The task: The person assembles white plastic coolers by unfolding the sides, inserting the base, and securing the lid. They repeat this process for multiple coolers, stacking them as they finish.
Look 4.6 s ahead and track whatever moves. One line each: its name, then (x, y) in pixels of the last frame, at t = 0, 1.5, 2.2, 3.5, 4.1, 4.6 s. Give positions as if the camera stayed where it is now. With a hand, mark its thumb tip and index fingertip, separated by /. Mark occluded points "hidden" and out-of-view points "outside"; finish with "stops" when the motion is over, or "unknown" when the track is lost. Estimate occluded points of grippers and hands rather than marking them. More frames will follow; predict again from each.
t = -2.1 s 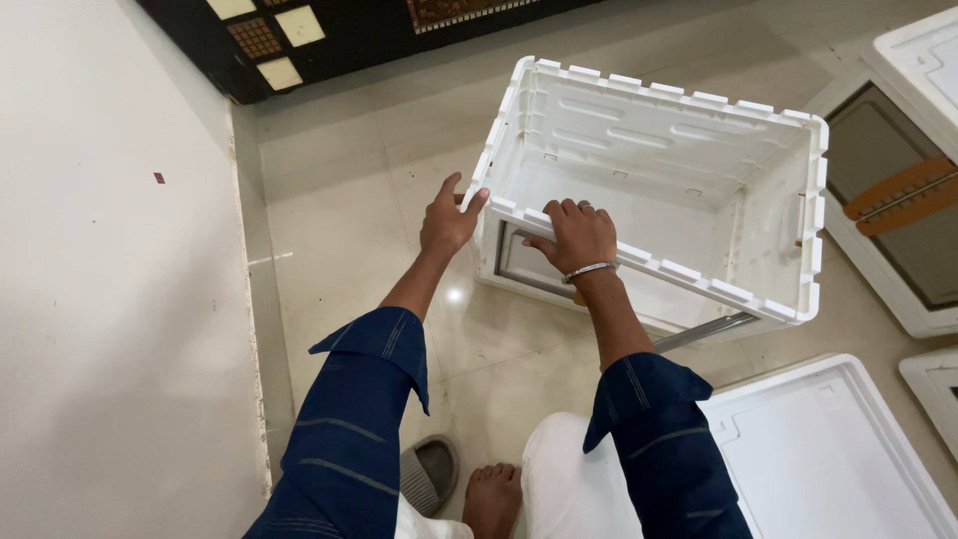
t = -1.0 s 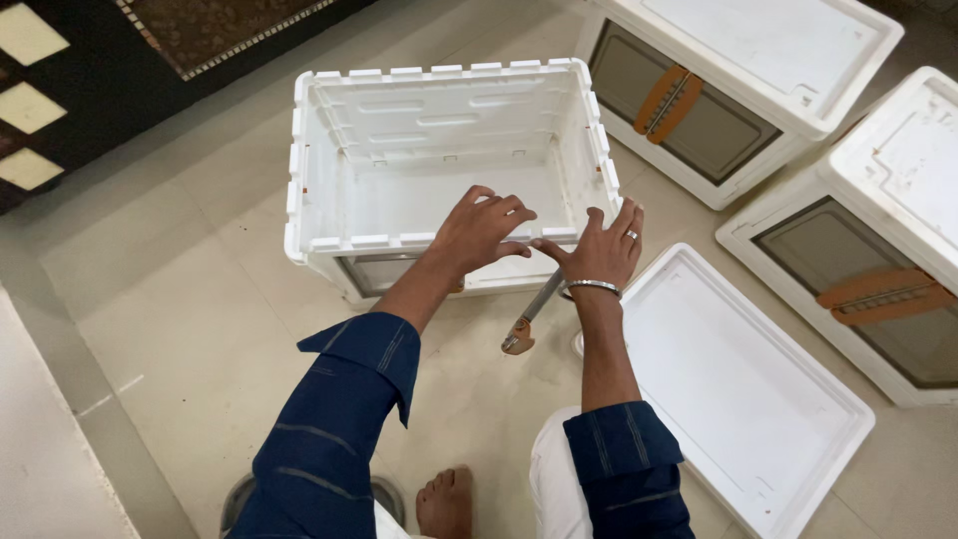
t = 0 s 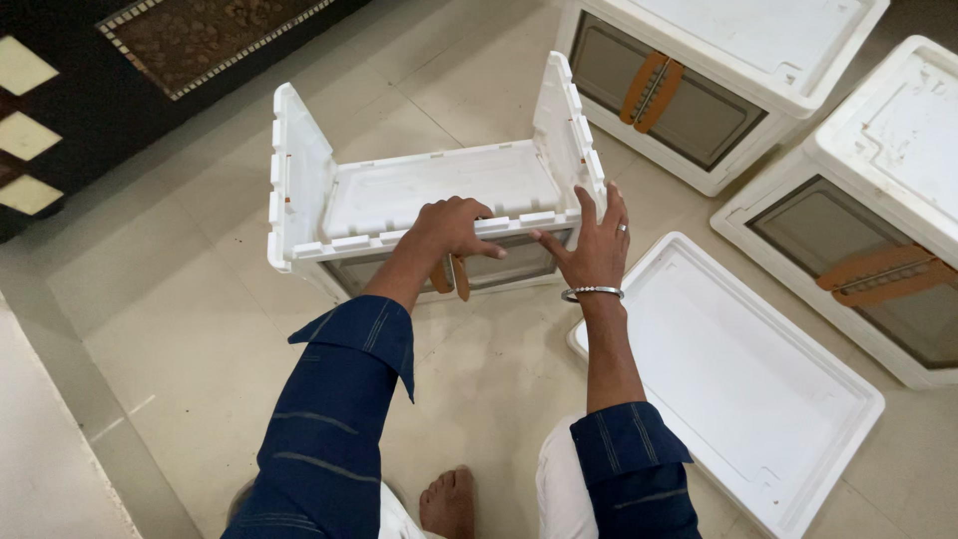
white folding storage box with orange handles: (437, 202) (428, 200) (439, 206) (441, 215) (429, 223) (427, 231)
left hand: (498, 265)/(486, 223) (495, 244)/(476, 209) (463, 226)/(459, 171) (434, 318)/(438, 271) (429, 329)/(436, 282) (403, 284)/(401, 261)
right hand: (532, 237)/(579, 191) (530, 242)/(581, 194) (555, 235)/(597, 194) (572, 230)/(572, 201) (545, 250)/(548, 218) (480, 290)/(475, 241)

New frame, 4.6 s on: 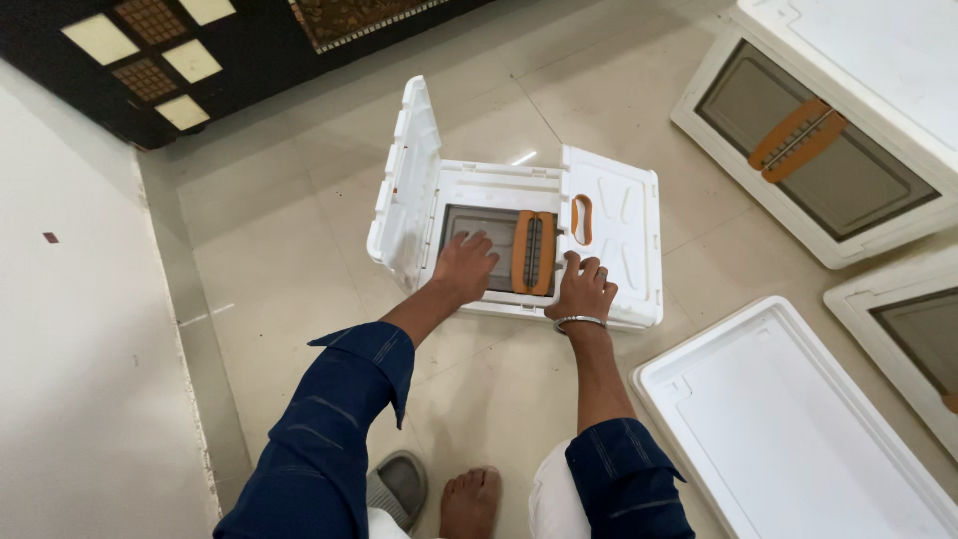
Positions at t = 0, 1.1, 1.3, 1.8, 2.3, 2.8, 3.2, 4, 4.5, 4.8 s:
white folding storage box with orange handles: (524, 237) (536, 240) (537, 241) (538, 242) (542, 244) (545, 238) (555, 229) (574, 212) (577, 220) (563, 227)
left hand: (487, 281)/(490, 258) (524, 261)/(503, 233) (518, 275)/(508, 245) (456, 267)/(424, 225) (452, 270)/(418, 277) (434, 235)/(424, 236) (420, 173)/(412, 196) (425, 137)/(414, 152) (407, 152)/(415, 160) (396, 146)/(408, 148)
right hand: (560, 309)/(569, 258) (524, 324)/(546, 274) (526, 325)/(545, 278) (564, 289)/(563, 279) (634, 293)/(647, 305) (679, 267)/(685, 269) (724, 228)/(736, 234) (753, 218)/(769, 207) (746, 236)/(737, 240) (772, 230)/(730, 232)

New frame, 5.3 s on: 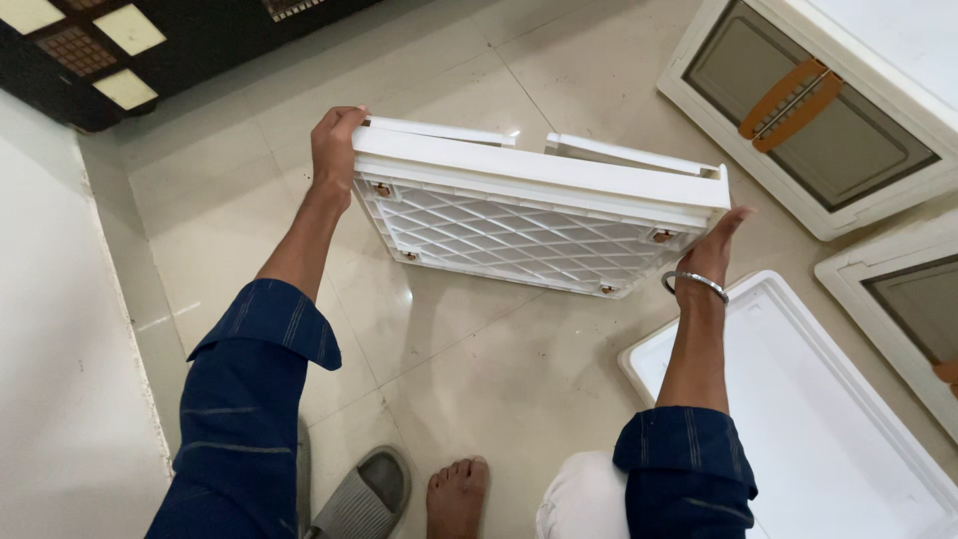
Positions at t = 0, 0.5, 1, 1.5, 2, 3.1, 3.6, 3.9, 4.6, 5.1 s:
white folding storage box with orange handles: (533, 207) (520, 205) (512, 250) (506, 256) (495, 245) (492, 233) (506, 236) stops
white rectangular rim frame: (793, 431) (793, 431) (793, 431) (793, 431) (793, 431) (793, 431) (793, 431) (793, 431) (789, 430) (809, 414)
left hand: (362, 107)/(370, 117) (312, 122)/(348, 122) (326, 118)/(328, 137) (330, 130)/(348, 157) (386, 153)/(371, 157) (434, 194)/(393, 157) (642, 267)/(647, 241) (696, 321)/(706, 301) (683, 331)/(702, 301) (703, 300)/(701, 269)
right hand: (754, 211)/(725, 199) (737, 235)/(696, 219) (718, 198)/(689, 208) (683, 237)/(653, 247) (607, 252)/(611, 274) (594, 238)/(610, 259) (730, 302)/(737, 309) (833, 412)/(855, 427) outside outside

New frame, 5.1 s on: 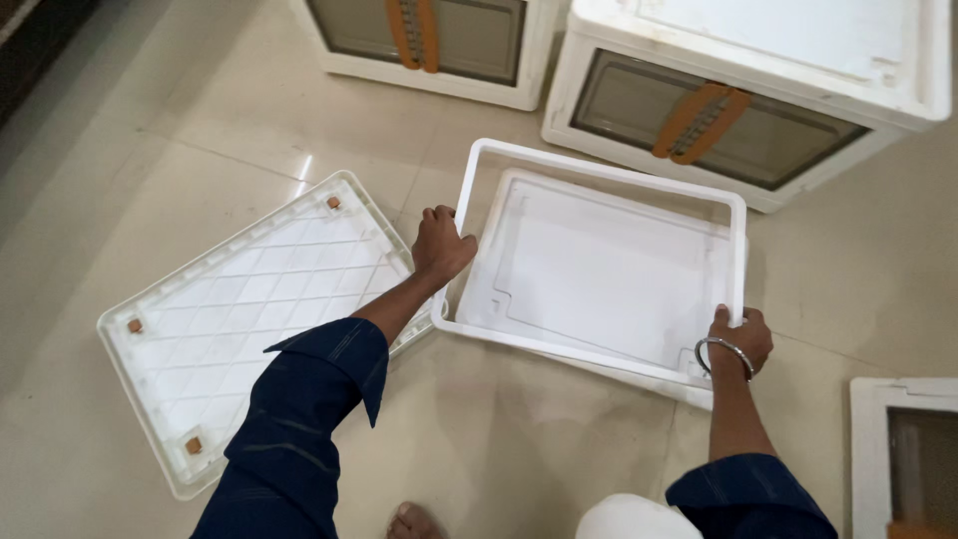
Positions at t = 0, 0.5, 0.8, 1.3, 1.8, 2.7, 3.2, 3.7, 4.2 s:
white rectangular rim frame: (596, 262) (396, 247) (292, 276) (279, 323) (278, 322) (267, 318) stops
white plastic lid: (599, 281) (599, 281) (599, 281) (599, 281) (599, 281) (599, 281) (599, 281) (595, 255) (606, 256)
left hand: (467, 240)/(449, 216) (238, 252)/(207, 261) (119, 337)/(91, 354) (147, 413)/(113, 416) (139, 404)/(122, 404) (156, 384)/(97, 357) (381, 256)/(398, 233) (478, 257)/(463, 236) (489, 268)/(472, 251)
right hand: (720, 308)/(742, 314) (541, 224)/(559, 232) (433, 217)/(447, 209) (394, 247)/(400, 238) (393, 250)/(401, 242) (402, 250)/(403, 242) (491, 232)/(497, 222) (537, 247)/(545, 234) (534, 250)/(545, 233)

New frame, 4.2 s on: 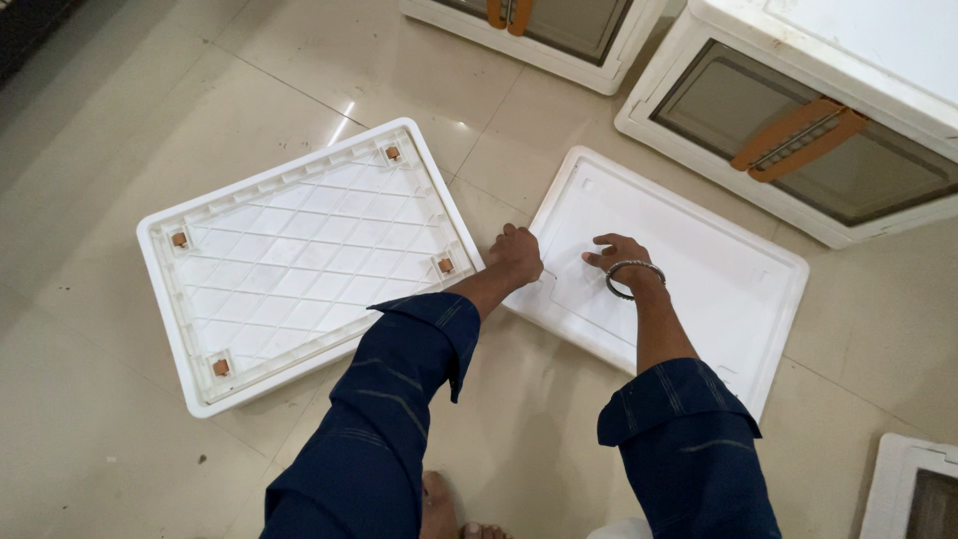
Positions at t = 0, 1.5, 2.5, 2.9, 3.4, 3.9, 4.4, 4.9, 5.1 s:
white plastic lid: (659, 284) (479, 225) (353, 227) (298, 253) (286, 264) (294, 269) (285, 268) stops
left hand: (531, 267)/(517, 245) (334, 240)/(330, 234) (224, 305)/(205, 311) (163, 348)/(149, 363) (169, 365)/(161, 365) (173, 363)/(163, 357) (158, 367)/(152, 367) (153, 375)/(145, 371) (165, 374)/(149, 373)
right hand: (582, 258)/(597, 243) (592, 248)/(636, 234) (493, 196)/(511, 192) (439, 202)/(457, 196) (427, 208)/(450, 198) (437, 226)/(453, 224) (429, 225)/(446, 222) (424, 230)/(436, 221) (425, 230)/(436, 221)

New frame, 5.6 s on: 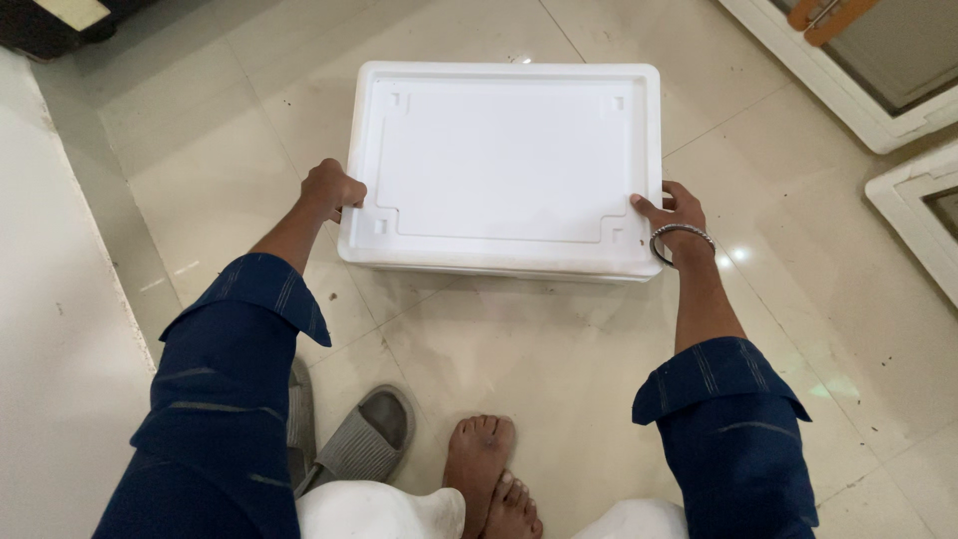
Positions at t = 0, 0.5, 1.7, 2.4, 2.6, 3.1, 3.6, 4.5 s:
right hand: (632, 201)/(655, 187) (634, 215)/(651, 194) (630, 220)/(646, 205) (628, 222)/(660, 206) (630, 216)/(661, 201) (630, 214)/(654, 203) (632, 221)/(653, 211) (646, 216)/(663, 209)

